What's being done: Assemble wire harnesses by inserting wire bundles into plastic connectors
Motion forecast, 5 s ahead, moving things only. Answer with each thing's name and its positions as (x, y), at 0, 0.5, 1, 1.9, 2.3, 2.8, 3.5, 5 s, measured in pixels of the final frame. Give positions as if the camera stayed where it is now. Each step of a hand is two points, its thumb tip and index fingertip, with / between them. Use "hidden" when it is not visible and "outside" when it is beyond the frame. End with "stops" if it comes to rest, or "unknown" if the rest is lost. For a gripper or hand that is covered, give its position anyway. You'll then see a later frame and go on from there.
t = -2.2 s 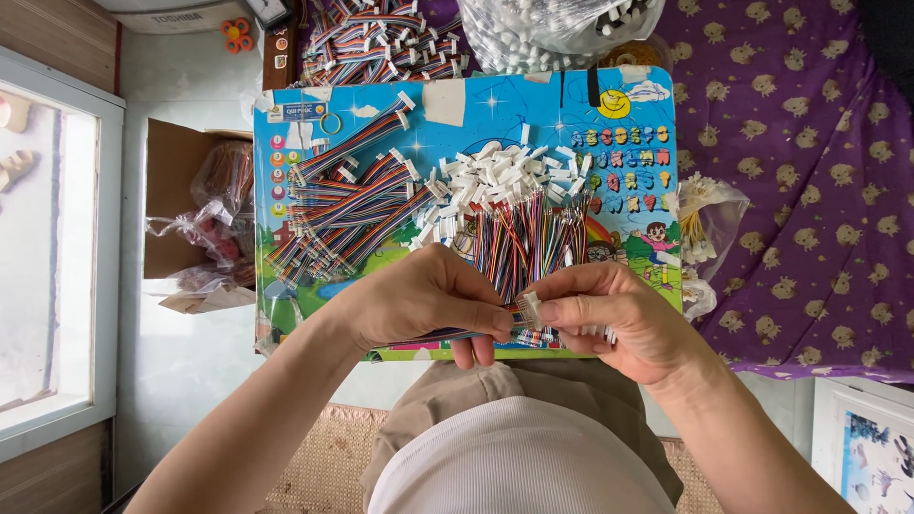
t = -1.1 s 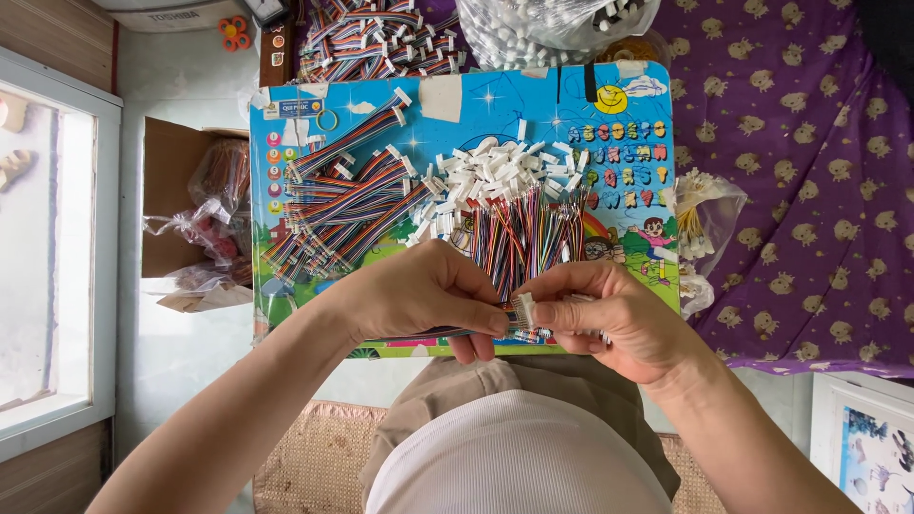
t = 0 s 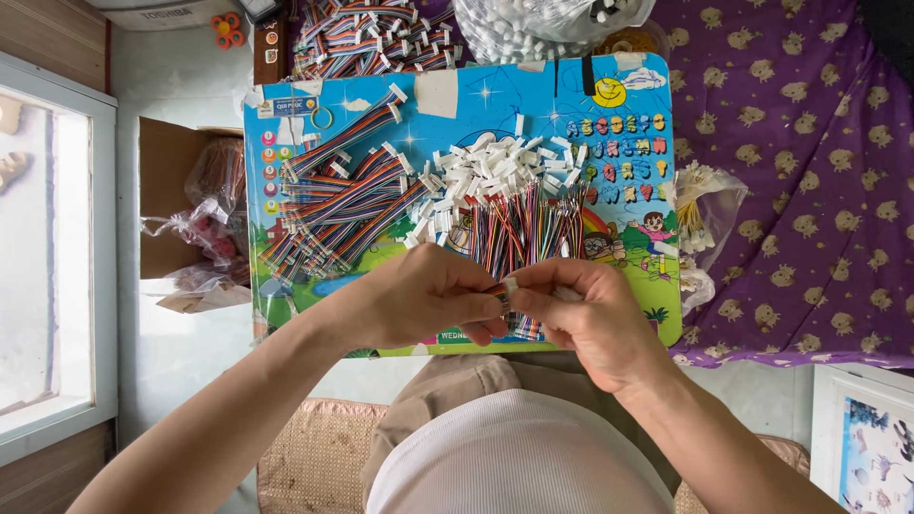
multicolored ribbon wire bundle: (426, 323) (418, 316) (408, 310) (396, 267) (400, 278) (401, 287) (409, 304) hidden
small white plastic connector: (510, 288) (506, 298) (504, 305) (520, 273) (514, 279) (512, 280) (508, 284) hidden
handful of white plastic connectors: (567, 294) (560, 302) (557, 312) hidden hidden hidden hidden (603, 370)
left hand: (498, 305)/(509, 316) (487, 306)/(501, 312) (490, 310)/(502, 316) (499, 305)/(485, 291) (497, 294)/(480, 294) (502, 293)/(489, 298) (490, 293)/(475, 307) (486, 260)/(508, 276)
right hand: (514, 299)/(511, 286) (510, 309)/(505, 296) (499, 315)/(497, 306) (521, 284)/(513, 270) (516, 290)/(506, 275) (513, 286)/(505, 274) (512, 294)/(503, 279) (569, 337)/(553, 361)

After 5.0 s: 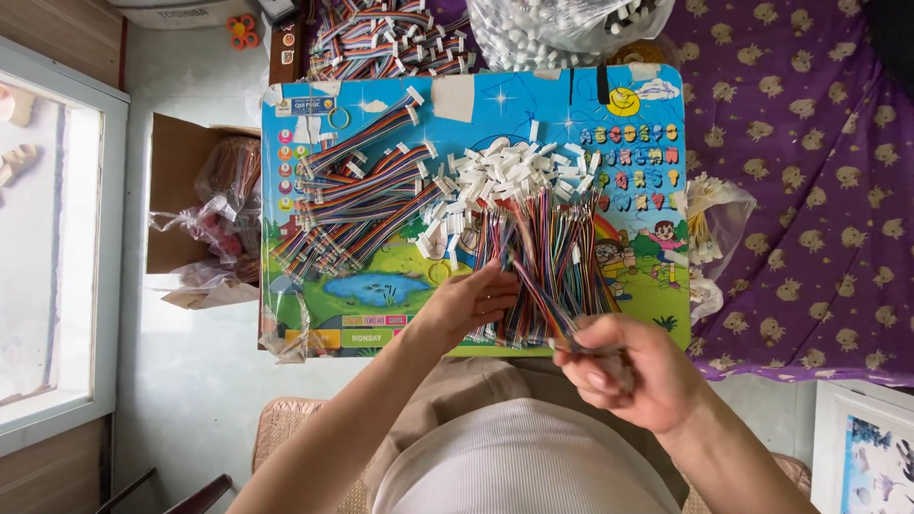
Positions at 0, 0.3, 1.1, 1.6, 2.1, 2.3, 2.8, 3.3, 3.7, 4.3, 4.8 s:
multicolored ribbon wire bundle: (544, 303) (562, 289) (563, 234) (532, 213) (515, 227) (513, 234) (544, 313) (545, 325) (544, 329) (539, 326) (538, 314)
handful of white plastic connectors: (614, 374) (640, 371) hidden hidden hidden hidden hidden hidden hidden hidden hidden
left hand: (497, 262)/(518, 280) (495, 274)/(504, 280) (585, 304)/(596, 300) (573, 283)/(582, 277) (514, 195)/(535, 197) (495, 163)/(516, 164) (584, 271)/(577, 297) (595, 278)/(577, 317) (592, 284)/(578, 316) (578, 281)/(569, 311) (576, 277)/(563, 307)
right hand: (581, 340)/(564, 364) (602, 336)/(602, 357) (592, 298)/(583, 311) (566, 309)/(571, 322) (570, 326)/(584, 354) (565, 342)/(567, 363) (602, 247)/(577, 242) (602, 267)/(583, 243) (588, 273)/(576, 254) (598, 259)/(575, 246) (590, 247)/(575, 243)

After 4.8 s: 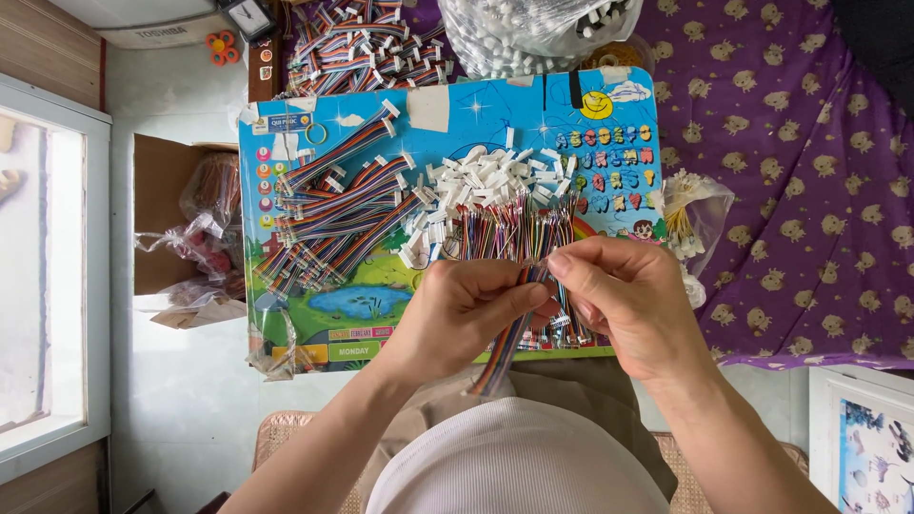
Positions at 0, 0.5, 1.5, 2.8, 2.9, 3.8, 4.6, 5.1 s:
multicolored ribbon wire bundle: (511, 328) (513, 336) (475, 314) (451, 339) (457, 344) (444, 348) (447, 338) (439, 325)
small white plastic connector: hidden hidden hidden (532, 300) (543, 312) (540, 314) (539, 319) (529, 302)
handful of white plastic connectors: hidden hidden (580, 299) (581, 310) (584, 302) (602, 324) (606, 311) (595, 311)
left hand: (544, 292)/(534, 322) (546, 293)/(526, 330) (525, 272)/(532, 280) (513, 319)/(522, 321) (522, 331)/(534, 328) (514, 336)/(522, 336) (516, 332)/(518, 337) (516, 315)/(517, 330)
right hand: (560, 259)/(546, 255) (559, 262)/(541, 259) (575, 237)/(541, 236) (535, 324)/(515, 307) (539, 314)/(516, 289) (550, 321)/(533, 297) (545, 323)/(530, 309) (532, 312)/(526, 298)

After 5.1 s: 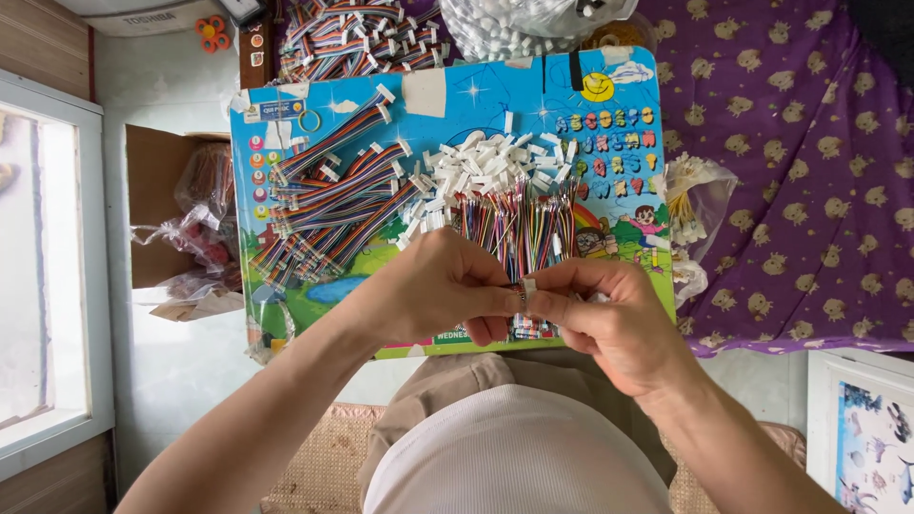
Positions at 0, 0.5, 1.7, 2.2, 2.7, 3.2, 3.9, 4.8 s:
small white plastic connector: (528, 290) (521, 281) (513, 297) (518, 287) (511, 286) (507, 287) hidden hidden
handful of white plastic connectors: (596, 298) hidden (576, 306) hidden hidden hidden (625, 294) hidden
left hand: (515, 303)/(516, 318) (502, 295)/(502, 319) (498, 306)/(500, 333) (497, 298)/(487, 321) (490, 294)/(477, 316) (498, 292)/(485, 307) (526, 292)/(503, 305) (527, 304)/(498, 319)
right hand: (531, 300)/(525, 286) (524, 290)/(518, 277) (516, 307)/(512, 298) (523, 297)/(517, 283) (514, 296)/(506, 283) (513, 297)/(505, 286) (599, 238)/(583, 254) (529, 327)/(527, 330)

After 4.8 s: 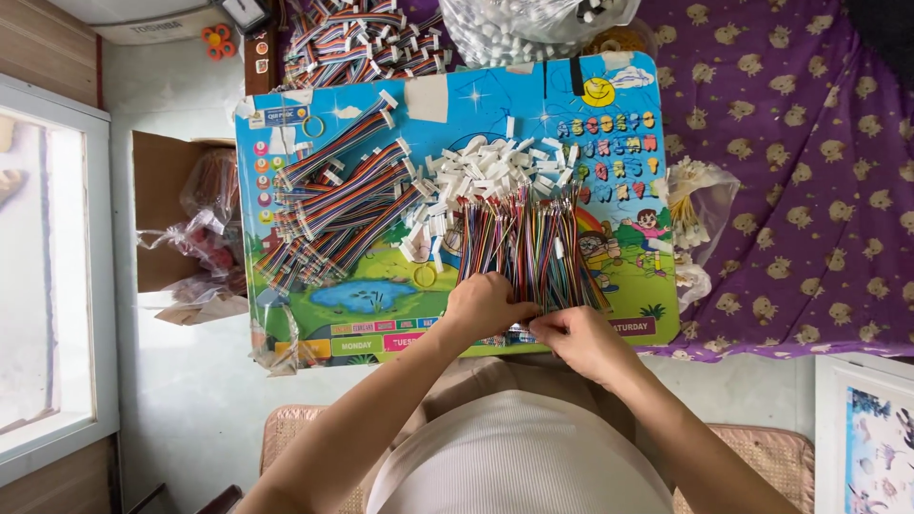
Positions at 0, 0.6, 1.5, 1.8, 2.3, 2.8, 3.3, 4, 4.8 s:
multicolored ribbon wire bundle: hidden (533, 273) (508, 233) (489, 229) (492, 281) (504, 328) (506, 331) (488, 310) (444, 317)
left hand: (530, 307)/(501, 322) (536, 305)/(517, 316) (558, 284)/(556, 296) (512, 237)/(524, 232) (512, 210)/(521, 223) (556, 287)/(551, 312) (560, 287)/(549, 313) (557, 247)/(561, 267) (494, 261)/(504, 276)
right hand: (532, 330)/(530, 333) (550, 323)/(543, 333) (534, 310)/(537, 326) (537, 322)/(541, 342) (542, 313)/(527, 324) (552, 231)/(523, 245) (562, 229)/(545, 262) (542, 211)/(533, 247) (558, 256)/(537, 231)

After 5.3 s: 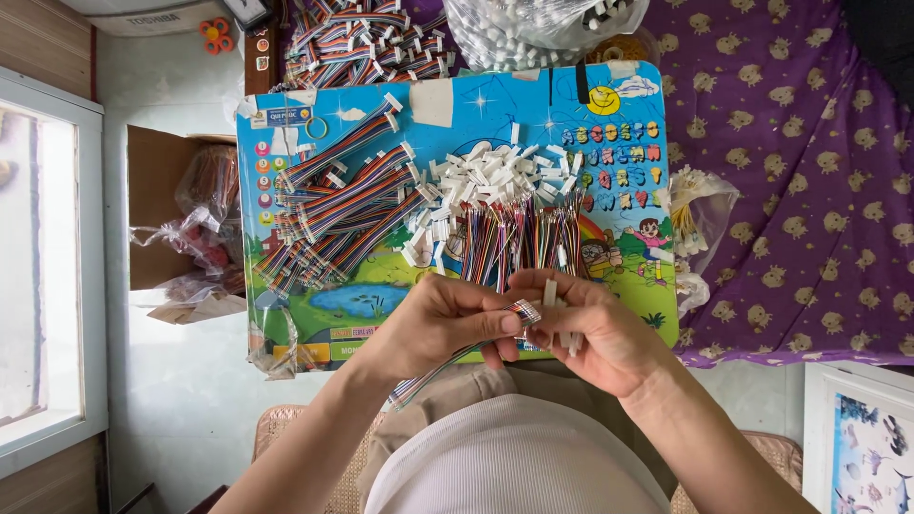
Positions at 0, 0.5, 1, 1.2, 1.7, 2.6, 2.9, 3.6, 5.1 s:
multicolored ribbon wire bundle: (454, 353) (454, 357) (451, 351) (452, 354) (439, 355) (441, 353) (440, 353) (435, 348) (442, 334)
small white plastic connector: (550, 293) (529, 310) (524, 316) (530, 320) (538, 323) (536, 325) (536, 325) (531, 324) (533, 315)
handful of white plastic connectors: (570, 336) (558, 311) (575, 322) (582, 326) (602, 339) (589, 319) stops
left hand: (521, 331)/(524, 337) (518, 349)/(521, 353) (517, 341)/(522, 349) (521, 341)/(524, 348) (513, 348)/(518, 350) (517, 346)/(518, 351) (518, 343)/(521, 349) (515, 340)/(515, 347) (504, 318)/(512, 329)
right hand: (533, 312)/(514, 285) (527, 333)/(515, 295) (529, 333)/(502, 291) (540, 331)/(514, 302) (543, 332)/(528, 310) (541, 332)/(525, 312) (544, 334)/(531, 313) (538, 331)/(526, 313) (534, 325)/(530, 314)

